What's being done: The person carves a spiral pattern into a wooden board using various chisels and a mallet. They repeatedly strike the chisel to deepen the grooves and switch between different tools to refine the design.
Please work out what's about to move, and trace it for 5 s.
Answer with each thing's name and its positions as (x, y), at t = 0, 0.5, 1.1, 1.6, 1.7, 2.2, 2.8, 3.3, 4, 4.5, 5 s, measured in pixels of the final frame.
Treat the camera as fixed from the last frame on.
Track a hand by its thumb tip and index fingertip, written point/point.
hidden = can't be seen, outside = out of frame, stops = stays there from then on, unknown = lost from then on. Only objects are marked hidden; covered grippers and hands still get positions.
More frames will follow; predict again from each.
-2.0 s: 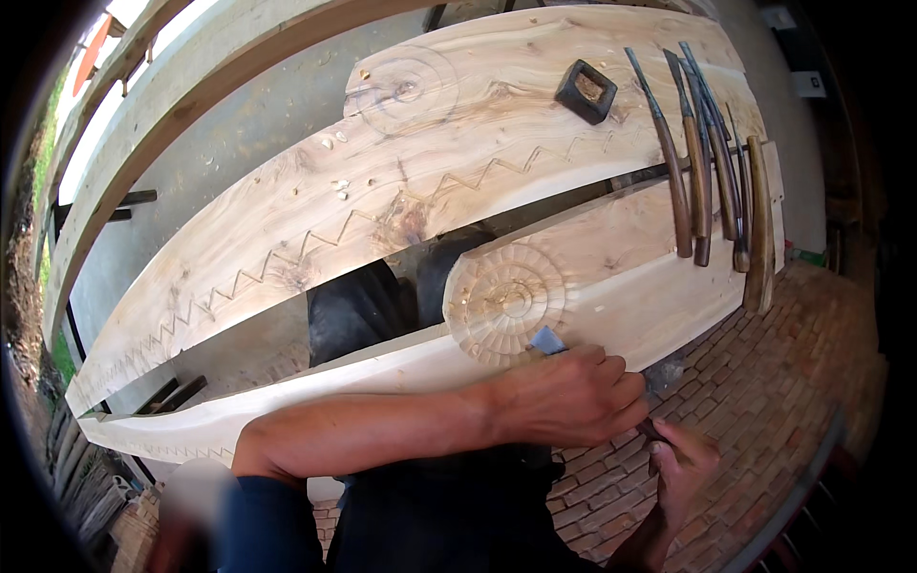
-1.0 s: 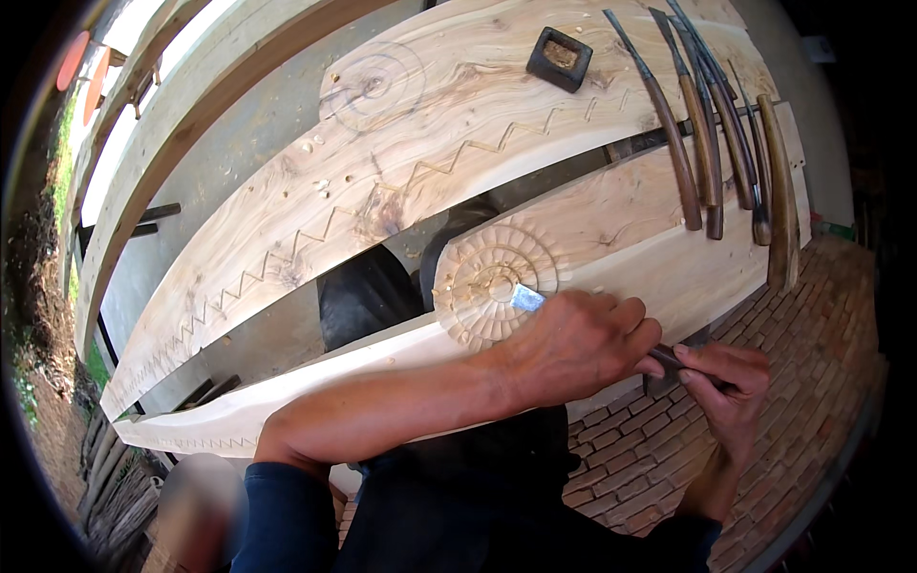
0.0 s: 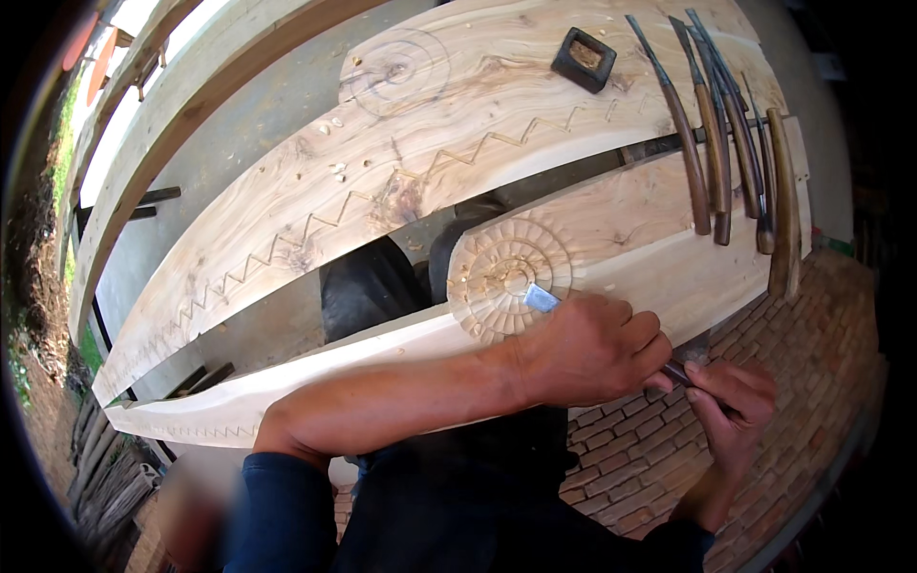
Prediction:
flat chisel with dark wooden handle: (633, 352) (630, 352) (624, 352) (617, 366) (619, 365) (610, 366) (605, 370) (607, 380) (602, 383) (593, 382) (590, 388)
left hand: (662, 389)/(634, 355) (664, 398)/(626, 359) (663, 358)/(620, 355) (659, 378)/(615, 369) (658, 379)/(614, 371) (654, 366)/(606, 371) (651, 367)/(604, 373) (638, 416)/(603, 382) (629, 422)/(594, 382) (630, 413)/(588, 382) (626, 415)/(584, 387)
right hand: (686, 389)/(691, 364) (680, 397)/(686, 370) (672, 396)/(678, 370) (665, 417)/(672, 392) (665, 417)/(672, 391) (656, 421)/(663, 396) (646, 427)/(653, 404) (642, 435)/(649, 417) (638, 439)/(644, 423) (630, 436)/(636, 423) (622, 450)/(630, 430)

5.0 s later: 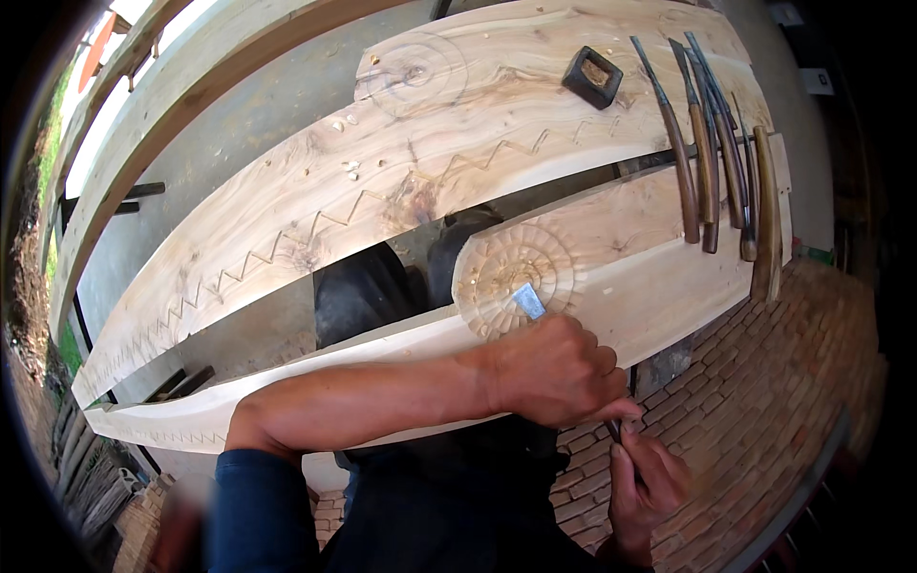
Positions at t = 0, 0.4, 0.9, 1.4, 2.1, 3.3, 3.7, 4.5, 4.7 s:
flat chisel with dark wooden handle: (587, 387) (585, 379) (584, 413) (617, 417) (366, 378) (376, 344) (378, 338) (382, 336) (371, 346)
left hand: (622, 411)/(582, 385) (626, 409)/(584, 380) (593, 408)/(573, 406) (613, 435)/(621, 390) (421, 471)/(430, 358) (386, 434)/(391, 348) (387, 424)/(383, 337) (388, 427)/(388, 377) (392, 437)/(383, 366)
right hand: (618, 444)/(627, 425) (613, 442)/(621, 421) (627, 424)/(618, 416) (620, 439)/(625, 411) (345, 415)/(346, 380) (338, 384)/(315, 351) (335, 378)/(312, 343) (343, 377)/(326, 340) (336, 389)/(314, 352)

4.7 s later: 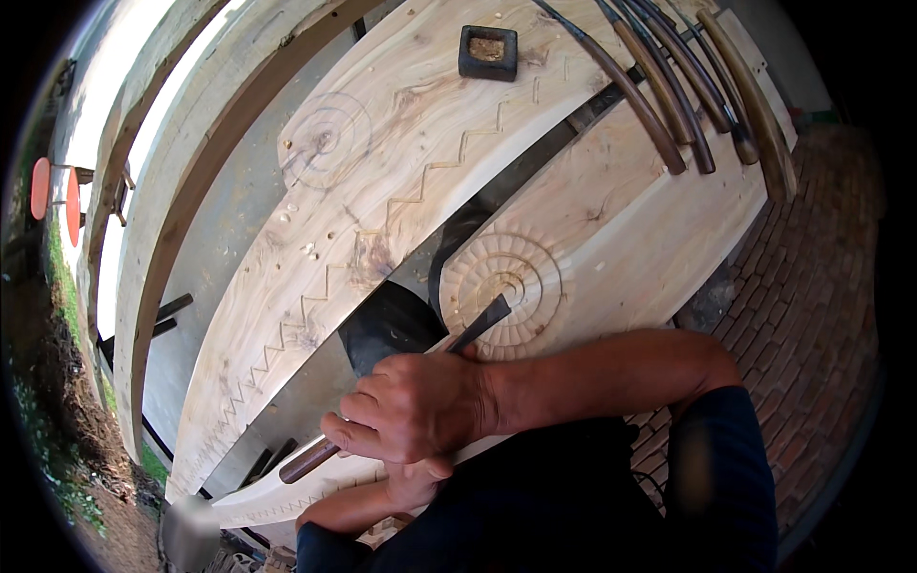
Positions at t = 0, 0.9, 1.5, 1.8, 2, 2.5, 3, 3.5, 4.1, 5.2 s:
left hand: (445, 466)/(426, 400) (443, 461)/(435, 390) (440, 466)/(426, 393) (448, 463)/(430, 394) (448, 463)/(439, 395) (431, 462)/(438, 404) (414, 475)/(443, 430) (421, 468)/(447, 431) (433, 469)/(426, 376) (426, 464)/(415, 376)
right hand: (373, 440)/(341, 416) (385, 454)/(348, 425) (381, 440)/(347, 410) (374, 430)/(347, 402) (379, 436)/(353, 405) (386, 442)/(348, 403) (380, 454)/(345, 419) (371, 433)/(345, 413) (372, 440)/(345, 418) (354, 427)/(337, 400)

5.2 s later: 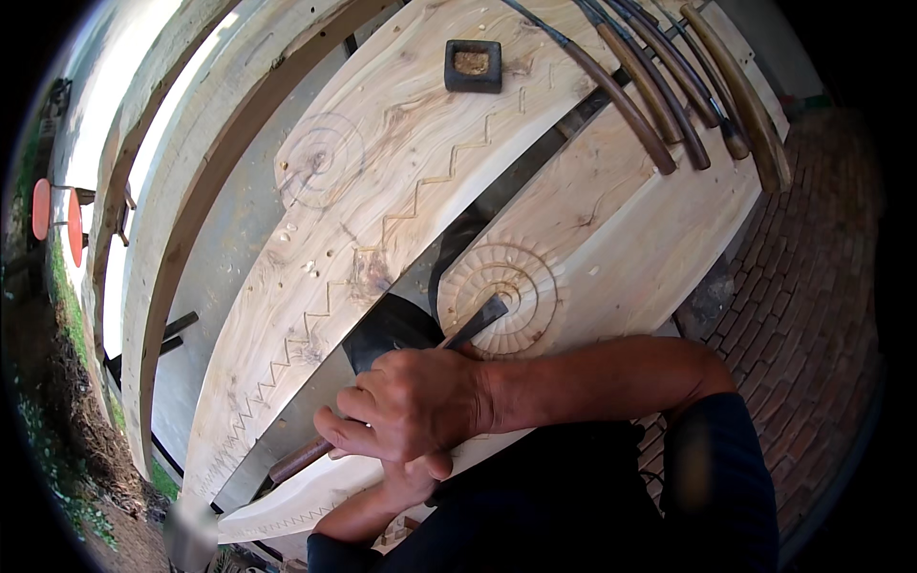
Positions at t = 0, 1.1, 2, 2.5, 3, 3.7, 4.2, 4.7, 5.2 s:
flat chisel with dark wooden handle: (391, 393) (385, 381) (786, 330) (687, 365) (628, 357) (616, 363) (617, 362) (618, 357) (628, 344)
left hand: (433, 472)/(419, 386) (432, 460)/(416, 381) (558, 391)/(524, 333) (659, 450)/(686, 413) (642, 385)/(629, 351) (647, 393)/(612, 362) (647, 392)/(612, 360) (651, 384)/(606, 359) (655, 385)/(625, 347)
right hand: (360, 438)/(342, 412) (341, 426)/(322, 393) (788, 316)/(762, 316) (714, 390)/(686, 352) (707, 400)/(706, 376) (667, 403)/(668, 379) (672, 396)/(671, 378) (678, 391)/(673, 371) (689, 378)/(681, 352)

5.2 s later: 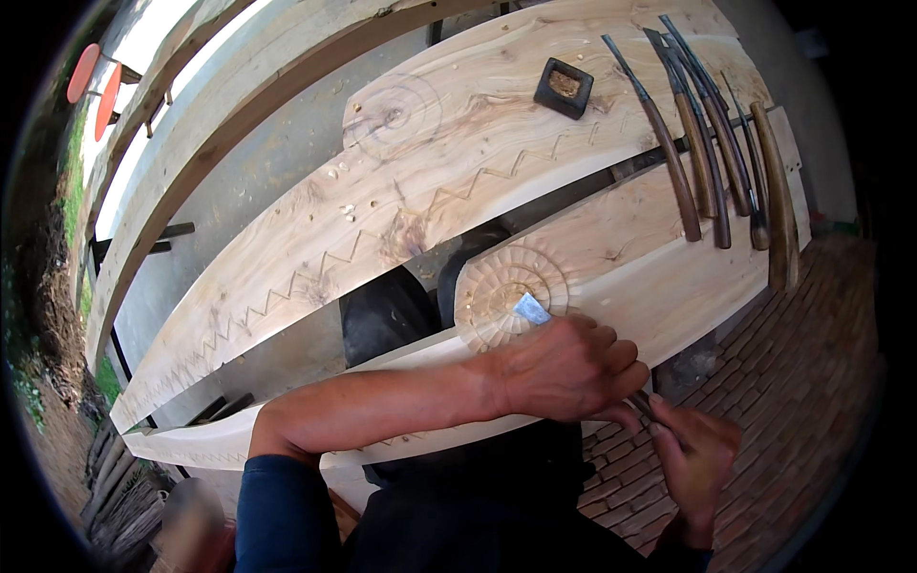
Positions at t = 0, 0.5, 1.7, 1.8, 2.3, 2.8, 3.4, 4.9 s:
flat chisel with dark wooden handle: (612, 378) (620, 362) (620, 359) (623, 362) (626, 355) (622, 357) (627, 362) (626, 388)
left hand: (626, 422)/(610, 379) (638, 406)/(609, 365) (648, 400)/(610, 361) (647, 403)/(611, 363) (651, 398)/(614, 359) (648, 392)/(609, 357) (652, 402)/(615, 364) (642, 428)/(610, 392)
right hand: (656, 426)/(658, 399) (670, 413)/(672, 380) (676, 408)/(675, 374) (676, 410)/(676, 376) (685, 408)/(682, 369) (683, 401)/(676, 363) (681, 410)/(680, 373) (849, 423)/(798, 346)

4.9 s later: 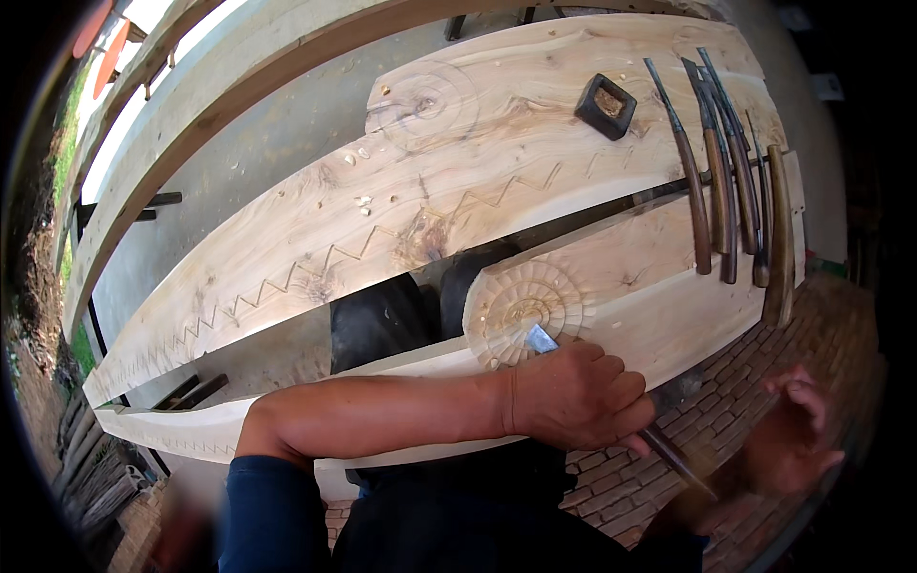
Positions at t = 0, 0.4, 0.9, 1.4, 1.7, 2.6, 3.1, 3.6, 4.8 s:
flat chisel with dark wooden handle: (628, 410) (617, 441) (652, 468) (403, 294) (376, 297) (382, 300) (388, 293) (378, 296) (634, 354)
left hand: (639, 449)/(613, 413) (627, 473)/(608, 440) (626, 489)/(634, 429) (417, 465)/(439, 305) (423, 439)/(436, 300) (461, 431)/(446, 296) (461, 424)/(445, 298) (452, 427)/(435, 311) (482, 511)/(479, 455)
right hand: (829, 458)/(790, 384) (627, 430)/(638, 407) (644, 476)/(656, 433) (376, 306)/(401, 271) (332, 309)/(347, 274) (326, 324)/(346, 268) (332, 314)/(356, 265) (327, 314)/(360, 263) (602, 348)/(628, 332)

